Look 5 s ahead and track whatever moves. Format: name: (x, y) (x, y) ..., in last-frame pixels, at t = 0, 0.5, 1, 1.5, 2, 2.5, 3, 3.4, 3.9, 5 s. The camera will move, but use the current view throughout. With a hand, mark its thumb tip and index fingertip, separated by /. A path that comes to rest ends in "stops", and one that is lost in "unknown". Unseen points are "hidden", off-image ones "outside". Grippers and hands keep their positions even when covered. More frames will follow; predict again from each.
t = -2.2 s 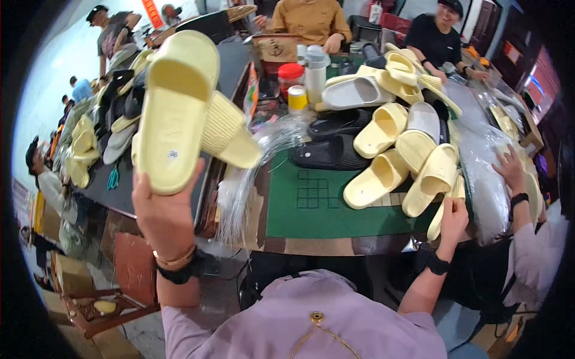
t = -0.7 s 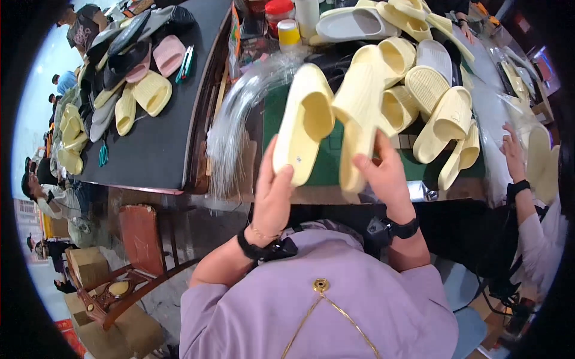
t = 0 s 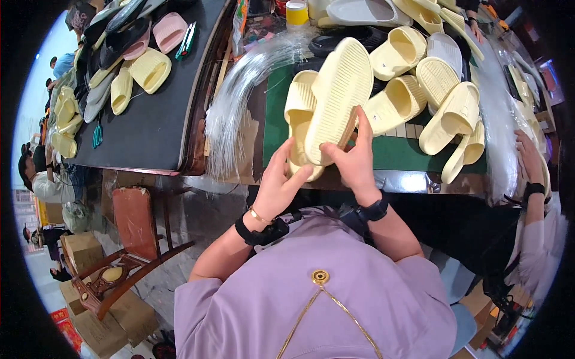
pale yellow slipper with size sticker: (340, 99) (312, 125) (336, 134) (332, 146) (331, 140) (330, 135) stops
pale yellow slipper: (302, 121) (267, 115) (265, 124) (285, 138) stops
left hand: (306, 168)/(292, 140) (273, 142)/(254, 118) (251, 161)/(240, 129) (276, 168)/(271, 144) (300, 158)/(298, 153) (240, 133)/(231, 134) (235, 129)/(235, 135) (238, 121)/(238, 128) (244, 122)/(243, 124) (263, 146)/(263, 144)
right hand: (326, 145)/(358, 108) (323, 141)/(342, 116) (354, 140)/(363, 120) (350, 153)/(359, 134) (353, 141)/(358, 126) (359, 142)/(361, 129) (362, 138)/(361, 129) (356, 134)/(354, 128) (344, 137)/(341, 131) (273, 145)/(261, 126)

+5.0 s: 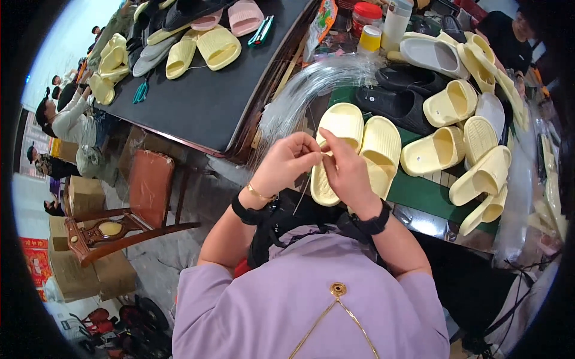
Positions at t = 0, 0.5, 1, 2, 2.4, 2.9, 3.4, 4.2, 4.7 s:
thin clear plastic tie: (311, 171) (321, 153) (325, 184) (344, 191) (334, 214) (336, 217) (351, 173) (362, 138) (359, 128)
left hand: (319, 156)/(318, 155) (308, 111)/(310, 113) (302, 104)/(299, 101) (327, 194)/(328, 187) (319, 229)/(328, 219) (320, 217)/(326, 204) (340, 172)/(337, 165) (327, 112)/(318, 103) (329, 104)/(326, 101)
right hand: (327, 158)/(322, 137) (325, 163)/(320, 159) (344, 198)/(336, 199) (366, 188)/(352, 194) (347, 204)/(343, 219) (348, 197)/(350, 209) (373, 170)/(361, 170) (410, 142)/(410, 138) (396, 129)/(395, 131)

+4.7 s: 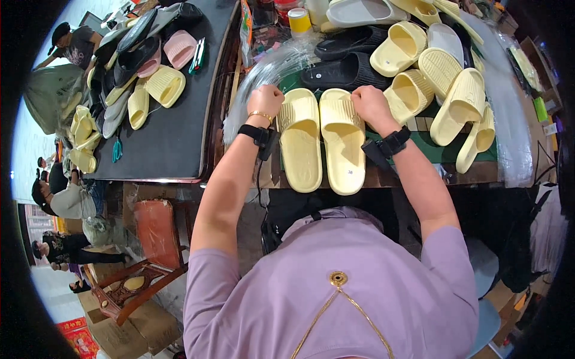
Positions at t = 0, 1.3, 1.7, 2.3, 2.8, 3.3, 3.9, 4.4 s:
thin clear plastic tie: (319, 108) (314, 99) (315, 96) (323, 95) (325, 96) (327, 96) hidden hidden
left hand: (282, 97)/(279, 96) (307, 101)/(309, 101) (310, 100)/(310, 100) (317, 96)/(317, 98) (321, 99)/(318, 99) (323, 102)/(320, 101) (324, 98)/(321, 97) (324, 101)/(322, 97)
right hand: (354, 95)/(354, 98) (319, 99)/(318, 97) (321, 99)/(321, 97) (330, 97)/(329, 95) stops

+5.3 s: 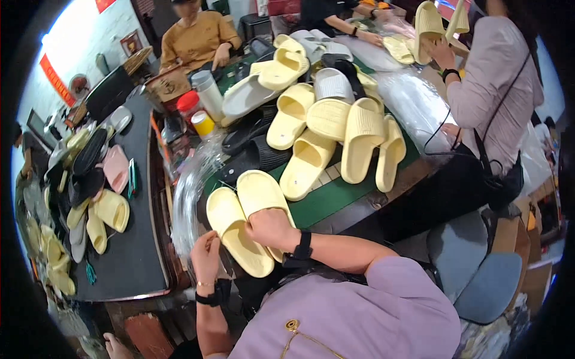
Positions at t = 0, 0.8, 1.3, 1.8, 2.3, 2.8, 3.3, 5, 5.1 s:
pale yellow slipper with size sticker: (266, 208) (320, 124) stops
pale yellow slipper: (238, 232) (271, 122) stops
pale yellow ribbed slipper: (111, 210) (111, 210) (111, 210) (108, 217) (107, 241) (195, 234) (264, 246) (242, 241) (241, 241)
pale yellow ribbed slipper with size sticker: (96, 232) (96, 232) (96, 232) (96, 232) (116, 270) hidden hidden (269, 219) (268, 219)
left hand: (215, 239)/(212, 232) (128, 213)/(128, 215) (122, 223)/(124, 231) (117, 228)/(120, 228) (124, 273)/(119, 262) (164, 285)/(169, 252) (195, 269)/(207, 246) (227, 246)/(224, 231) (228, 247)/(224, 233)
right hand: (244, 223)/(257, 224) (314, 156)/(314, 158) (310, 180)/(309, 181) (301, 194)/(301, 194) (276, 195)/(277, 197) (249, 188)/(246, 185) (244, 194)/(242, 189) (285, 207)/(277, 192) (285, 208)/(278, 193)

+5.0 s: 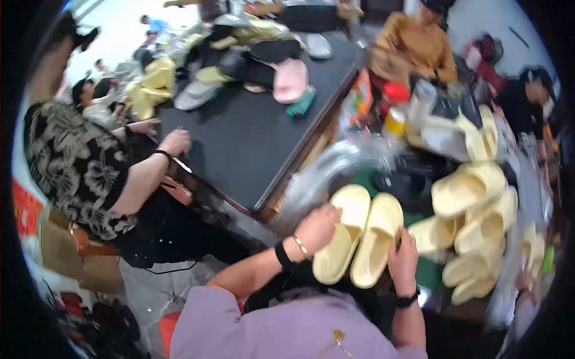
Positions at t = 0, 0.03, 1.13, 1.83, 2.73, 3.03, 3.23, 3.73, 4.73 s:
left hand: (329, 226)/(339, 213) (329, 227)/(337, 215) (313, 178)/(312, 178) (317, 181)/(314, 182) (315, 162)/(313, 162) (316, 184)/(310, 182) (313, 191)/(309, 189) (314, 185)/(310, 185) (353, 202)/(352, 205)
right hand: (395, 243)/(401, 228) (394, 244)/(401, 229) (386, 238)/(390, 222) (386, 239)/(390, 222) (386, 241)/(391, 223) (386, 241)/(390, 222) (386, 242)/(390, 223) (387, 242)/(391, 222) (375, 210)/(376, 189)

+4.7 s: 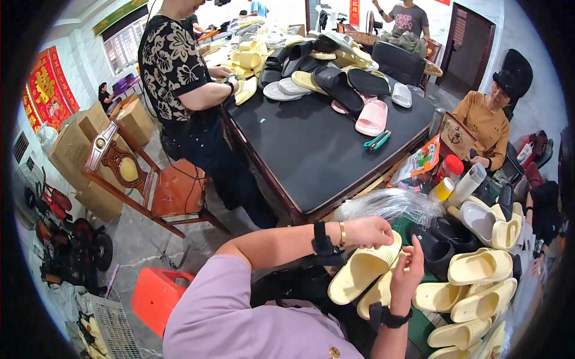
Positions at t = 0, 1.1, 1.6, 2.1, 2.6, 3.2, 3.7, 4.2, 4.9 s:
thin clear plastic tie: (398, 250) (359, 268) (379, 284) (351, 311) (349, 312) (381, 273) (387, 267) (392, 254) (314, 265)
left hand: (391, 242)/(388, 245) (363, 221)/(371, 213) (360, 277)/(362, 272) (337, 315)/(339, 309) (330, 322)/(327, 315) (368, 268)/(370, 265) (373, 235)/(375, 233) (384, 227)/(375, 224) (315, 291)/(315, 286)
right hand: (404, 258)/(412, 239) (377, 288)/(366, 294) (406, 292)/(392, 294) (366, 297)/(358, 310) (365, 299)/(358, 311) (395, 280)/(387, 279) (416, 288)/(418, 282) (418, 263)/(423, 269) (424, 266)/(424, 266)

